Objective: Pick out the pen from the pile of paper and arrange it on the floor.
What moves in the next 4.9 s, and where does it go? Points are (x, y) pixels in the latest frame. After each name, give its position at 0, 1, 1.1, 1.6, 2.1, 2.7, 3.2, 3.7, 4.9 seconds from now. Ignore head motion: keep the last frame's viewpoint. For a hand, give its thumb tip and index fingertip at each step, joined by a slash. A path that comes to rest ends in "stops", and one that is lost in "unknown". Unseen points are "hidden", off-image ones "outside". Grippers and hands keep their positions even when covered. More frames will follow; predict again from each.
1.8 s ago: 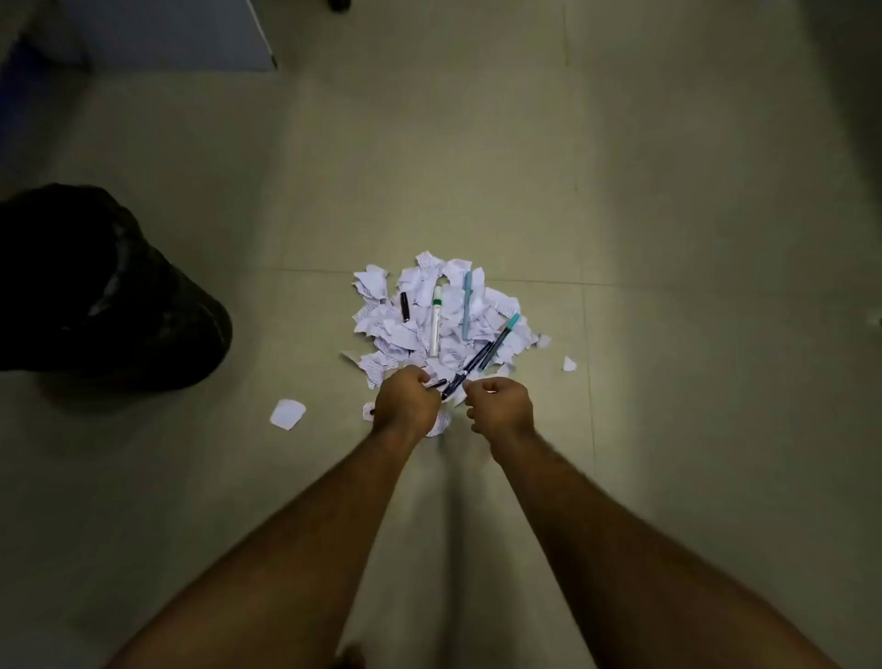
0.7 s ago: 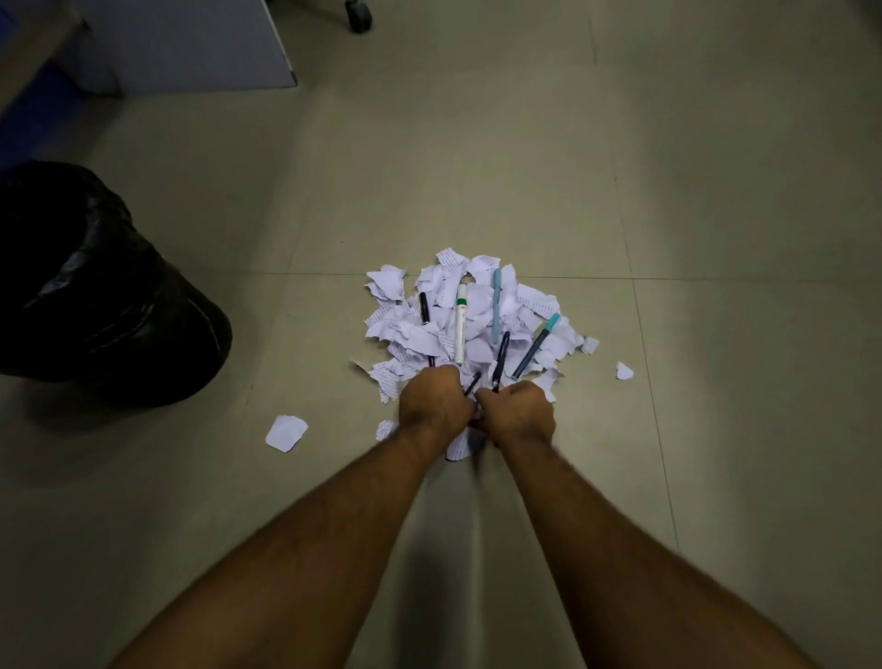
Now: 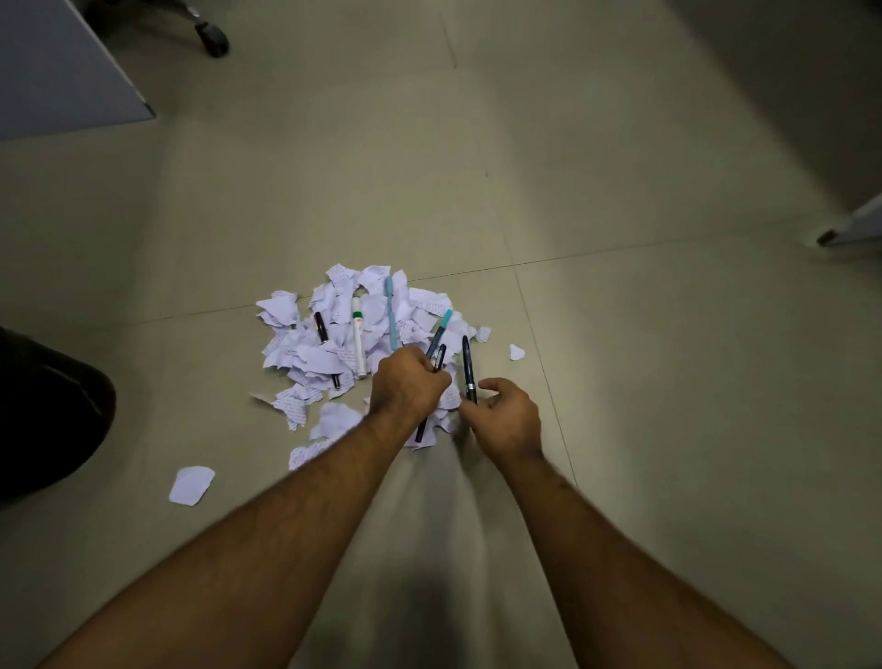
thin black pen: (430, 395) (589, 417) stops
black pen with silver trim: (469, 372) (615, 422) stops
light blue pen: (391, 313) (391, 313) (391, 313) (391, 313) (388, 306) (374, 311) (524, 330) (632, 418) (636, 437)
dark blue pen with teal cap: (437, 337) (437, 337) (437, 337) (435, 344) (434, 332) (442, 347) (559, 351) (656, 440) (643, 443)
left hand: (446, 369)/(434, 374) (597, 408)/(585, 412) (576, 396)/(566, 404) (410, 333)/(401, 325) (404, 329)/(378, 328) (394, 352)/(394, 358) (530, 366)/(527, 372) (639, 457)/(620, 449) (315, 360)/(315, 362)
right hand: (459, 404)/(473, 391) (613, 443)/(620, 443) (608, 432)/(613, 436) (423, 356)/(432, 355) (419, 348)/(438, 347) (430, 375)/(437, 374) (544, 385)/(551, 381) (653, 467)/(657, 470) (347, 375)/(366, 370)

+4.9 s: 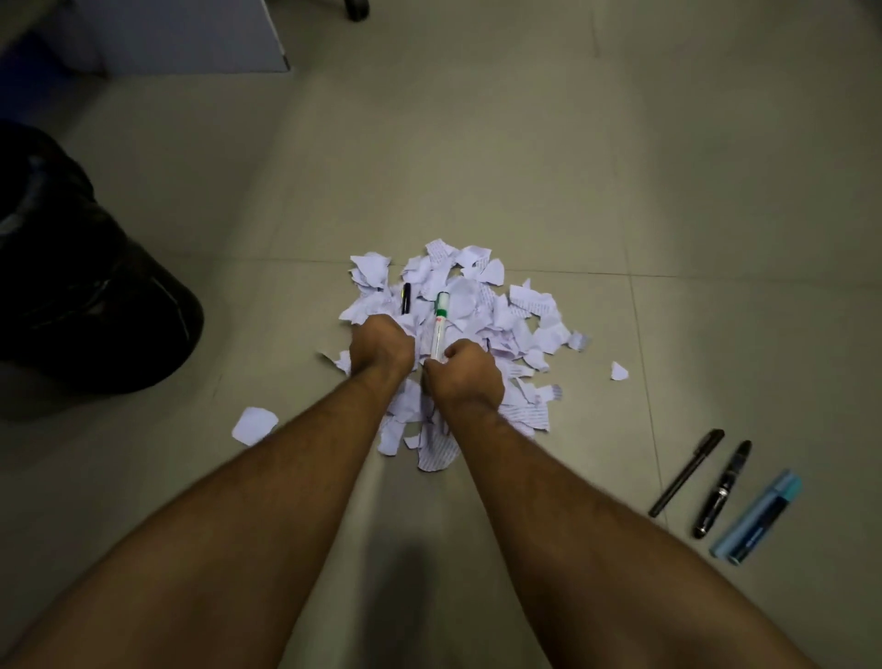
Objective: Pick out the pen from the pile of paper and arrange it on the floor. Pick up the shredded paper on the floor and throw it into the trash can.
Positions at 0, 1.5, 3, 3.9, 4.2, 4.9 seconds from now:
black marker pen: (405, 303) (707, 414) (792, 527) stops
white marker with green cap: (440, 327) (727, 435) (813, 548) stops
black trash can with liner: (76, 262) (76, 262) (76, 262) (89, 264) (122, 260) (130, 238)
left hand: (398, 330)/(396, 332) (672, 460)/(681, 477) (388, 279)/(385, 293) (39, 240)/(56, 267) (134, 250)/(140, 276) (335, 230)/(348, 227)
right hand: (429, 353)/(447, 352) (681, 469)/(690, 461) (424, 287)/(421, 316) (93, 248)/(99, 258) (169, 248)/(168, 257) (390, 229)/(387, 215)

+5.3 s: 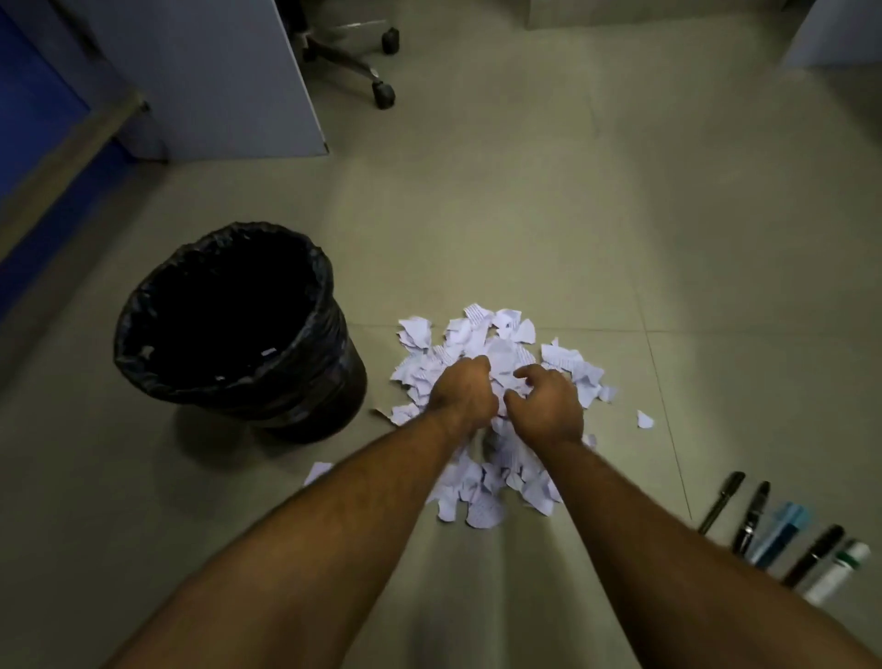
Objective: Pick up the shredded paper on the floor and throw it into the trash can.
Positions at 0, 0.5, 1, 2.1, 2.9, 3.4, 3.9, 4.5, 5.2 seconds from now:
torn white paper scraps: (493, 393) (491, 404) (499, 416) (428, 337) (81, 305) (375, 405) (375, 405) (375, 405) (492, 443)
left hand: (490, 395)/(485, 372) (482, 424)/(470, 401) (479, 430)/(479, 412) (402, 326)/(409, 324) (185, 299)/(182, 296) (223, 298)/(207, 271) (310, 314)/(323, 320) (384, 487)/(376, 464) (461, 468)/(440, 418)
right hand: (508, 395)/(516, 376) (488, 426)/(512, 385) (511, 442)/(506, 410) (449, 331)/(450, 341) (204, 305)/(219, 289) (240, 291)/(239, 279) (355, 286)/(351, 276) (443, 469)/(468, 427) (509, 448)/(543, 417)

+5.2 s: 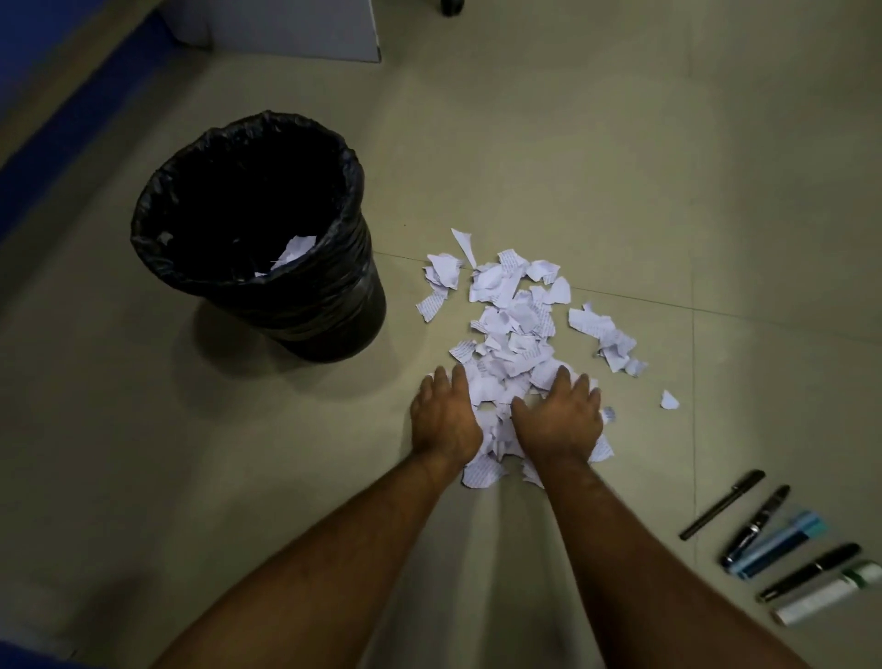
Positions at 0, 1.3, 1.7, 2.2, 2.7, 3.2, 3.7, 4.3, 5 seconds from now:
torn white paper scraps: (507, 386) (511, 406) (490, 352) (294, 153) (271, 238) (502, 353) (502, 353) (511, 417) (514, 426)
left hand: (467, 414)/(454, 361) (466, 397)/(468, 403) (481, 340)/(464, 337) (300, 161)/(288, 150) (239, 192)/(220, 165) (310, 183)/(326, 184) (480, 374)/(480, 362) (505, 419)/(482, 404) (495, 442)/(489, 417)
right hand: (519, 403)/(562, 379) (522, 407)/(516, 402) (501, 351)/(497, 358) (332, 166)/(332, 178) (260, 197)/(281, 173) (345, 174)/(343, 168) (504, 372)/(518, 357) (510, 452)/(527, 427) (533, 423)/(554, 417)

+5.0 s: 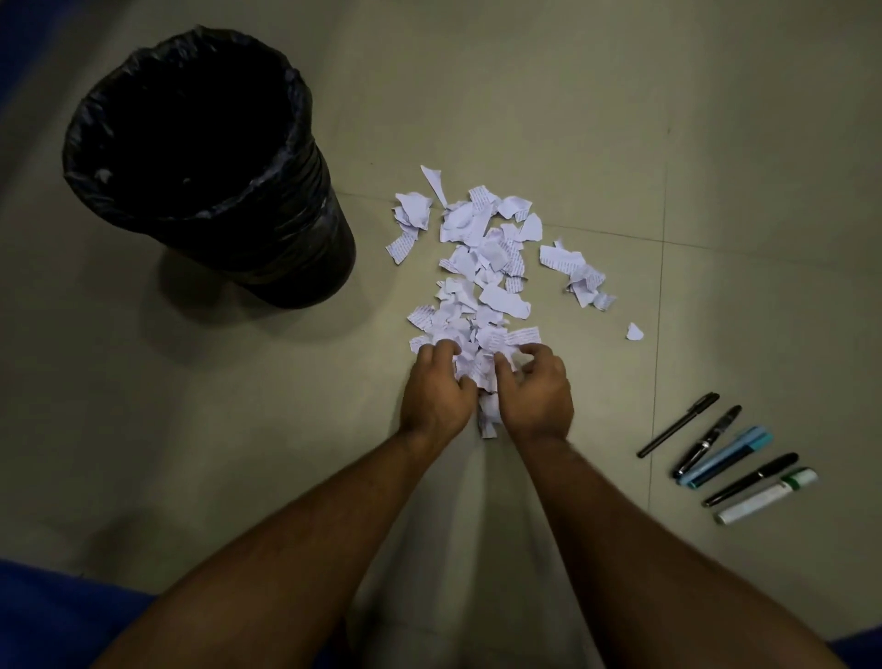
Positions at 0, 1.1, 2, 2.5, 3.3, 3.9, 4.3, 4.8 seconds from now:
torn white paper scraps: (478, 359) (472, 281) (496, 276) (469, 327) (459, 327) (462, 331) (464, 345) (481, 328)
left hand: (464, 376)/(458, 353) (444, 240)/(415, 213) (506, 218)/(494, 202) (496, 290)/(487, 274) (494, 328)/(460, 281) (470, 379)/(458, 301) (444, 356)/(448, 336) (430, 329)/(440, 326)
right hand: (500, 357)/(522, 352) (498, 313)/(537, 285) (498, 310)/(541, 285) (522, 319)/(542, 288) (525, 267)/(572, 235) (467, 353)/(489, 306) (487, 353)/(484, 351) (521, 344)/(516, 352)

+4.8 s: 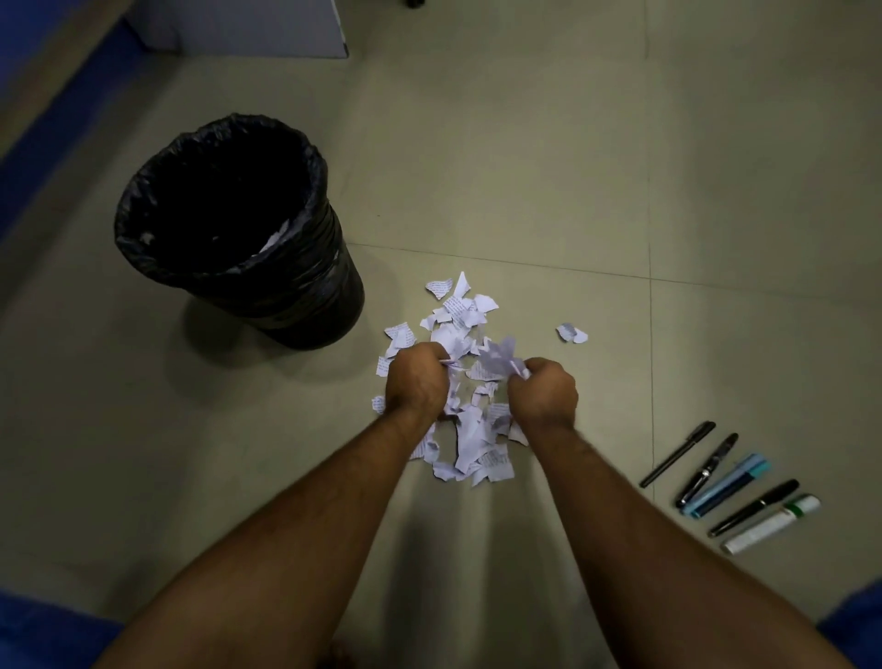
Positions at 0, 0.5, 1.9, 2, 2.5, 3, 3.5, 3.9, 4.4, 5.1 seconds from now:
torn white paper scraps: (482, 364) (401, 246) (423, 400) (423, 400) (459, 402) (458, 398) (458, 413) (459, 415) (374, 238) (161, 200)
left hand: (434, 366)/(443, 363) (370, 251)/(375, 263) (329, 190)/(346, 185) (392, 243)/(402, 240) (444, 480)/(418, 395) (455, 439)/(423, 364) (462, 431)/(460, 414) (438, 410)/(444, 413) (362, 227)/(371, 224) (202, 185)/(176, 169)
right hand: (520, 378)/(516, 386) (413, 262)/(424, 289) (393, 184)/(388, 164) (440, 232)/(441, 217) (461, 480)/(499, 433) (480, 454)/(491, 383) (472, 433)/(471, 417) (477, 408)/(481, 419) (390, 247)/(395, 266) (205, 182)/(229, 153)

